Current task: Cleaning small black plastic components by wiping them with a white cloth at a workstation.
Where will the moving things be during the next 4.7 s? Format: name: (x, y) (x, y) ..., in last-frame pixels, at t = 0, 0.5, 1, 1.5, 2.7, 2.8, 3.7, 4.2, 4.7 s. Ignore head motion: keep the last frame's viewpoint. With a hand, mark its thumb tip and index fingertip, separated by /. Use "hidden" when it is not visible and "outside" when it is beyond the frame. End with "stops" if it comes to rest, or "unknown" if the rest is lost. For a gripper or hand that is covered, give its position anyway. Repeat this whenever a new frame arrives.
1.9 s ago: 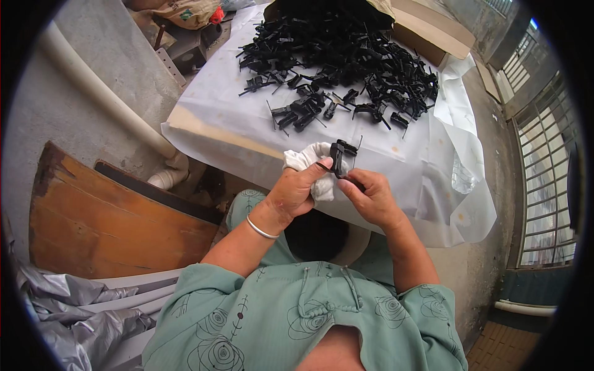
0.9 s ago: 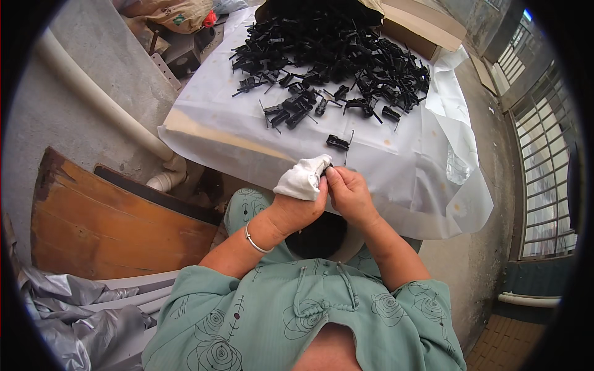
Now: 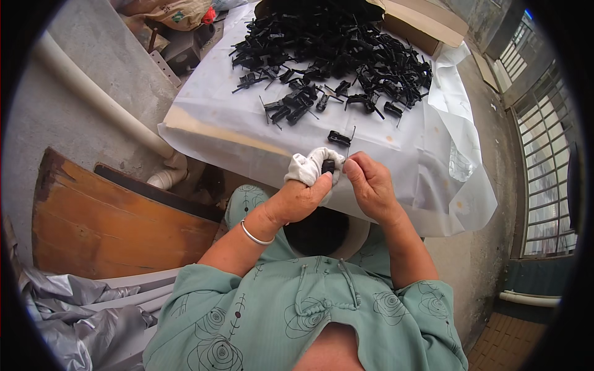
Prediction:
black plastic component: (339, 139) (339, 139) (339, 139) (320, 144) (312, 147) (319, 154) hidden hidden hidden
bunch of black plastic components: (291, 105) (291, 105) (291, 105) (291, 105) (291, 105) (291, 105) (291, 105) (291, 105) (340, 111)
left hand: (330, 178)/(341, 164) (328, 179)/(331, 164) (326, 180)/(332, 167) (324, 148)/(319, 131) (320, 155)/(321, 137) (323, 161)/(327, 144) (330, 197)/(337, 168) (295, 152)/(294, 135) (317, 120)/(330, 102)
right hand: (344, 163)/(347, 167) (327, 171)/(333, 181) (339, 160)/(343, 170) (346, 161)/(345, 159) (338, 173)/(337, 168) (337, 172)/(337, 164) (330, 151)/(340, 155) (321, 124)/(328, 124) (336, 133)/(342, 131)

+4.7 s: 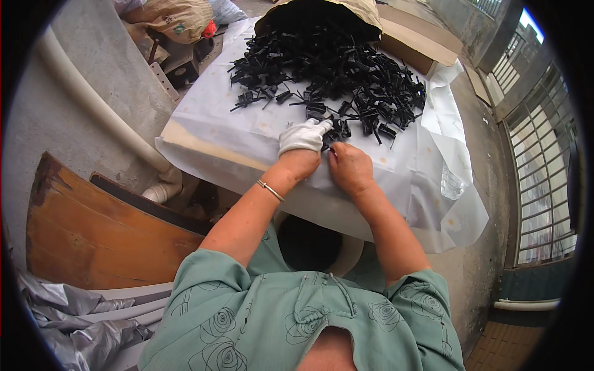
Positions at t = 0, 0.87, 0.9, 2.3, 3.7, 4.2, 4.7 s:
black plastic component: hidden (356, 198) (355, 195) (335, 183) hidden hidden hidden
black plastic component: hidden hidden hidden hidden (325, 168) (338, 170) (341, 171)
left hand: (311, 141)/(324, 122) (365, 225)/(369, 201) (364, 215)/(362, 189) (341, 195)/(340, 172) (322, 172)/(329, 159) (335, 176)/(338, 163) (344, 176)/(347, 157)
right hand: (330, 153)/(336, 151) (375, 222)/(377, 210) (374, 226)/(377, 214) (352, 202)/(351, 205) (334, 176)/(333, 166) (335, 184)/(340, 179) (344, 171)/(342, 182)

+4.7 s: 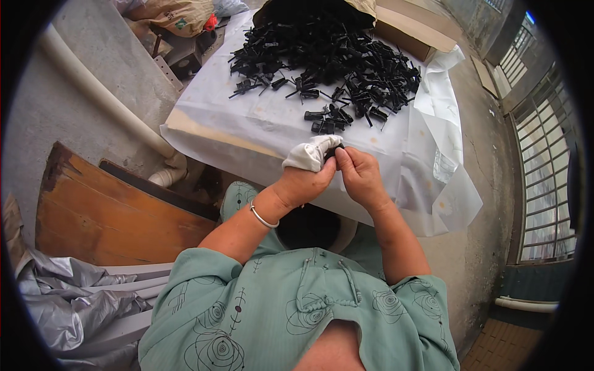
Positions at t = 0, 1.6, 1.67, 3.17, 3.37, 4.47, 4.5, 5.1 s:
black plastic component: (332, 152) (314, 204) (310, 207) hidden hidden hidden hidden hidden
black plastic component: hidden hidden hidden (293, 222) (296, 213) (312, 212) (312, 210) (312, 165)
left hand: (334, 157)/(338, 139) (311, 210)/(319, 196) (303, 212)/(310, 196) (287, 218)/(295, 215) (286, 208)/(294, 206) (303, 220)/(310, 208) (304, 217)/(312, 205) (313, 176)/(315, 159)
right hand: (335, 152)/(334, 163) (317, 201)/(322, 213) (319, 210)/(325, 221) (300, 232)/(303, 220) (294, 226)/(297, 212) (299, 236)/(300, 226) (300, 234)/(299, 224) (321, 165)/(324, 172)

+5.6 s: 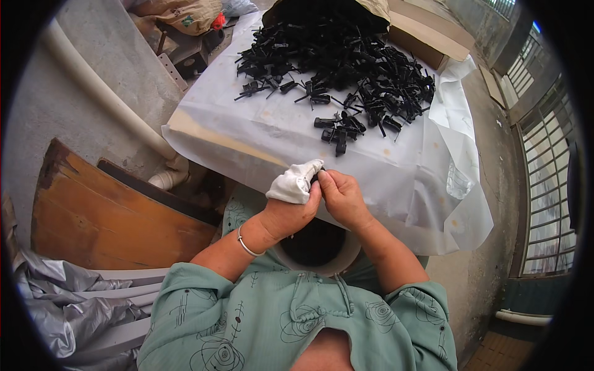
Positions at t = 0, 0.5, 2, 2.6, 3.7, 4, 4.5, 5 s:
black plastic component: (316, 176) (308, 164) hidden hidden hidden hidden hidden hidden
black plastic component: hidden hidden (323, 180) (328, 167) (324, 168) (322, 165) hidden hidden
black plastic component: hidden hidden hidden hidden hidden hidden (351, 134) (337, 170)
left hand: (316, 181)/(318, 164) (313, 171)/(318, 154) (318, 169)/(326, 169) (327, 176)/(329, 159) (322, 177)/(332, 159) (321, 174)/(328, 159) (317, 190)/(325, 176) (333, 173)/(340, 155)
right hand: (319, 174)/(317, 186) (327, 184)/(328, 175) (333, 183)/(325, 165) (332, 168)/(334, 178) (329, 170)/(334, 175) (325, 169)/(327, 178) (350, 141)/(357, 131) (342, 178)/(343, 162)

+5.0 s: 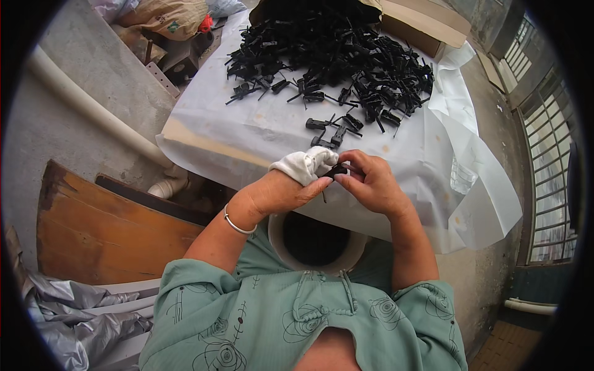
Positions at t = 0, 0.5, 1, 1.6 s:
black plastic component: (335, 172) (327, 164) (325, 165) (312, 156)
left hand: (331, 176)/(337, 156) (327, 176)/(329, 155) (325, 174)/(326, 155) (318, 166)/(322, 147)
right hand: (341, 180)/(341, 163) (333, 162)/(338, 173) (325, 162)/(322, 180) (333, 174)/(335, 164)

